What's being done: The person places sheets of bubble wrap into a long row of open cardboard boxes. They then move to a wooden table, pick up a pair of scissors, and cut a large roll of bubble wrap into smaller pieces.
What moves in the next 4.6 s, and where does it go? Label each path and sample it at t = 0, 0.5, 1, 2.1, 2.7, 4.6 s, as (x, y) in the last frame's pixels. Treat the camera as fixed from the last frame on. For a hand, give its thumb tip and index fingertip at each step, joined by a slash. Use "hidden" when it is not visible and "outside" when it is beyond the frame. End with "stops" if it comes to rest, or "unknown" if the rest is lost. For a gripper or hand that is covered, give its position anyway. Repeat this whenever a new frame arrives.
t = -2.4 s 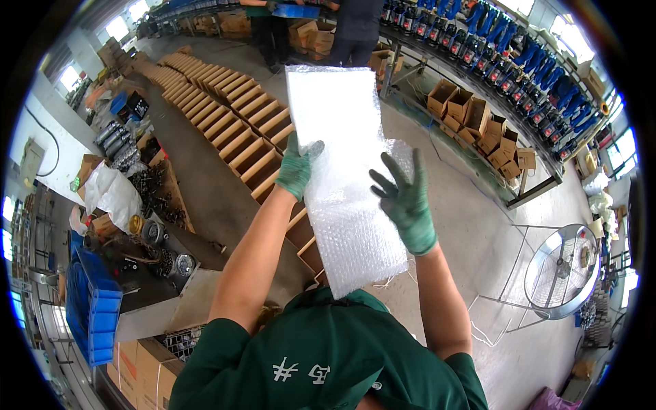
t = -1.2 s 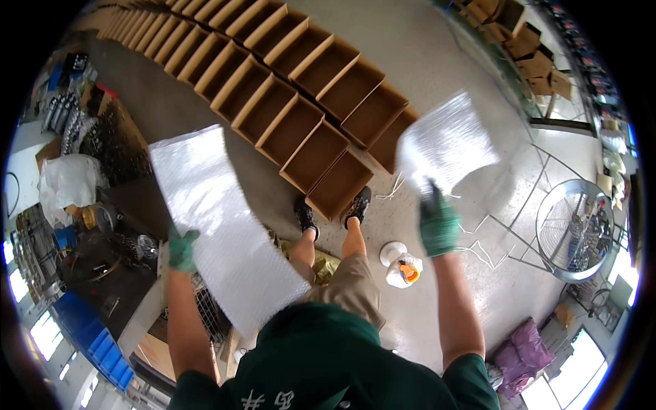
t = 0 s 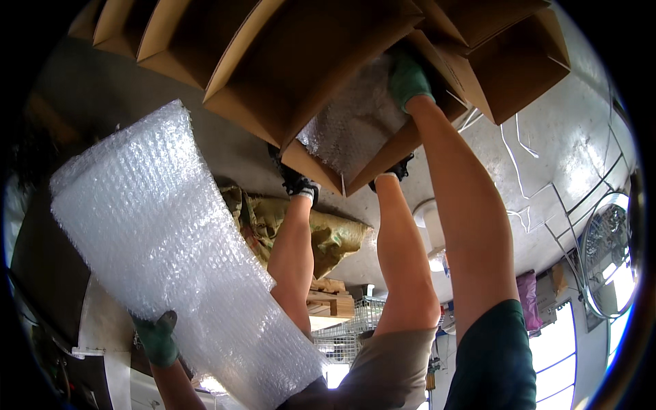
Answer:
stack of bubble wrap sheets: (184, 251) (183, 227) (187, 212) hidden hidden hidden
bubble wrap sheet: (354, 118) (367, 103) (359, 102) hidden hidden hidden
left hand: (163, 312)/(138, 287) (154, 293)/(128, 270) (153, 288)/(127, 260) unknown
right hand: (404, 78)/(392, 62) (388, 96)/(391, 67) (354, 88)/(371, 49) unknown

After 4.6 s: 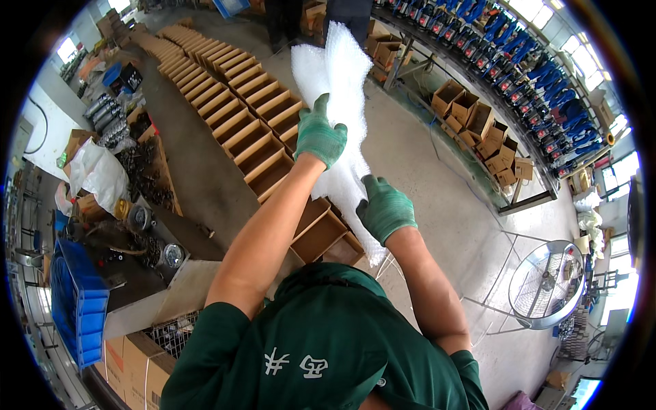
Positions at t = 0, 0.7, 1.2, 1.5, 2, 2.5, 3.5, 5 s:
stack of bubble wrap sheets: (340, 138) (336, 160) (360, 164) (355, 163) (344, 177) (356, 211) (236, 300) (221, 276)
bubble wrap sheet: hidden hidden (395, 213) (390, 217) (387, 225) (385, 233) (392, 224) (380, 235)
left hand: (336, 126)/(320, 95) (318, 135)/(308, 114) (343, 157)/(344, 121) (341, 156)/(342, 122) (328, 158)/(330, 136) (351, 198)/(351, 173) (225, 299)/(208, 282) (213, 271)/(199, 255)
right hand: (368, 204)/(370, 189) (372, 229)/(365, 207) (371, 190)/(362, 189) (361, 194)/(358, 185) (343, 217)/(344, 182) (384, 201)/(379, 199) (400, 226)/(402, 226) (374, 227)/(384, 219)

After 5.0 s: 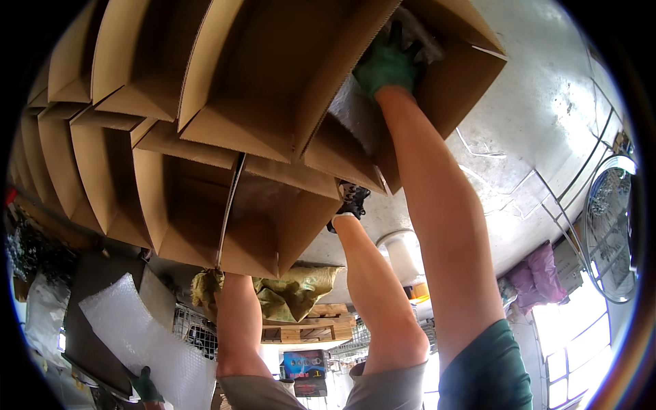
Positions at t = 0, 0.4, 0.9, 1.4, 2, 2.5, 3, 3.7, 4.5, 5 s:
stack of bubble wrap sheets: (154, 343) (153, 344) (151, 344) (108, 360) hidden hidden hidden hidden hidden hidden
bubble wrap sheet: (374, 82) (372, 81) (373, 84) (374, 106) stops
left hand: (149, 374)/(126, 364) (146, 371)/(122, 359) (143, 369)/(121, 359) (113, 389)/(94, 375) unknown
right hand: (345, 52)/(373, 18) (344, 83)/(345, 52) (344, 78)/(347, 44) (377, 143)/(376, 115) unknown

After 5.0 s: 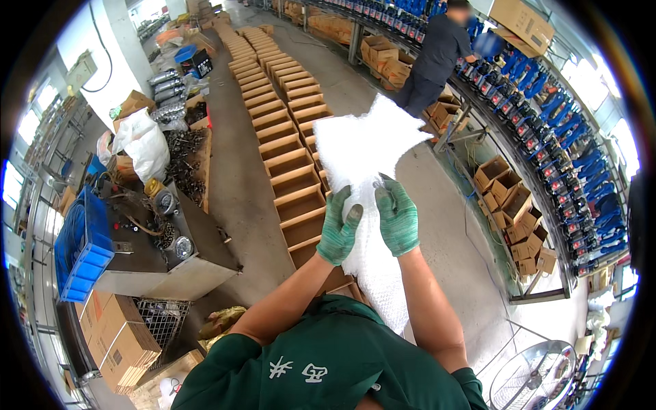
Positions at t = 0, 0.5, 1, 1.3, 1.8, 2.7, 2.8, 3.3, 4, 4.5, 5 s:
stack of bubble wrap sheets: (364, 200) (365, 197) (369, 199) (363, 195) (358, 198) (235, 205) (232, 216) (234, 254) (180, 209) (166, 137) (149, 109)
bubble wrap sheet: (392, 138) (395, 139) (397, 143) (393, 147) (420, 176) (470, 245) (467, 257) (448, 272) (396, 278) (383, 237) (291, 138)
left hand: (357, 208)/(351, 192) (362, 211)/(357, 192) (365, 213)/(360, 196) (371, 219)/(357, 197) (332, 198)/(324, 187) (208, 185)/(200, 159) (202, 197)/(194, 172) (206, 236)/(196, 210) (156, 203)/(128, 193) (149, 141)/(133, 131) (135, 117)/(123, 113)
right hand: (379, 192)/(377, 185) (370, 199)/(379, 187) (379, 196)/(382, 186) (373, 202)/(379, 187) (426, 197)/(418, 182) (483, 271)/(507, 248) (481, 279)/(513, 256) (473, 288)/(479, 264) (422, 278)/(413, 264) (404, 235)/(399, 221) (304, 121)/(299, 119)

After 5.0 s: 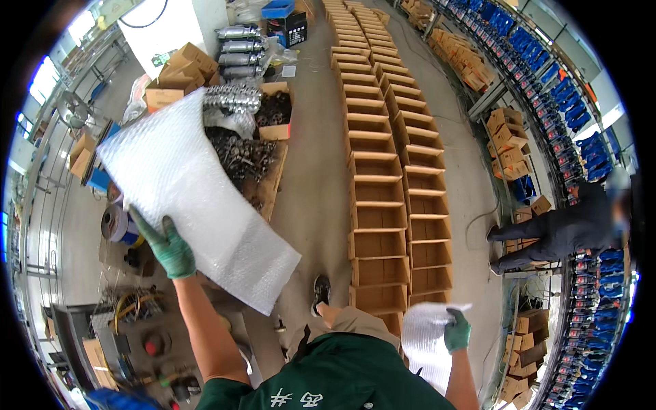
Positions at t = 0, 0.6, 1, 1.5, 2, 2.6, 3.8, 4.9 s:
stack of bubble wrap sheets: (200, 200) (240, 64) (260, 50) (274, 30) (288, 1) outside outside outside
bubble wrap sheet: (428, 340) (410, 143) (386, 87) (369, 28) (360, 13) outside outside outside
left hand: (166, 218)/(132, 206) (218, 65)/(206, 56) (247, 45)/(249, 34) (262, 27)/(259, 22) outside outside outside outside
right hand: (453, 326)/(449, 312) (432, 138)/(424, 131) (404, 81)/(400, 77) (377, 25)/(375, 24) (370, 10)/(368, 9) outside outside outside

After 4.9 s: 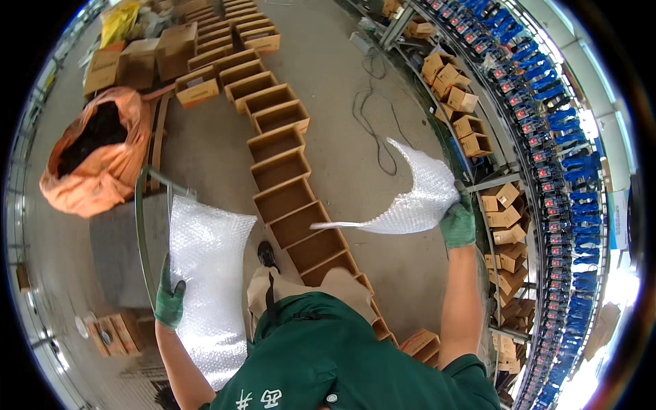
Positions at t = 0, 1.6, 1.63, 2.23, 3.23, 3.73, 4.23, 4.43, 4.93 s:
stack of bubble wrap sheets: (208, 287) (290, 81) (290, 79) (335, 46) (336, 54) (333, 64) (329, 69) (328, 73) (322, 71)
bubble wrap sheet: (415, 197) (289, 24) (282, 25) (208, 42) (235, 72) (242, 77) (235, 78) (234, 81) (234, 83)
left hand: (182, 282)/(167, 255) (272, 87)/(253, 92) (275, 86)/(255, 91) (337, 51)/(329, 64) (341, 52)/(335, 67) (338, 59)/(334, 73) (330, 64)/(331, 78) (329, 67)/(330, 80) (322, 67)/(323, 82)
right hand: (451, 206)/(455, 179) (289, 15)/(280, 17) (282, 15)/(274, 18) (217, 30)/(212, 30) (212, 73)/(209, 77) (217, 86)/(214, 89) (234, 83)/(224, 87) (233, 90)/(224, 93) (231, 91)/(220, 95)

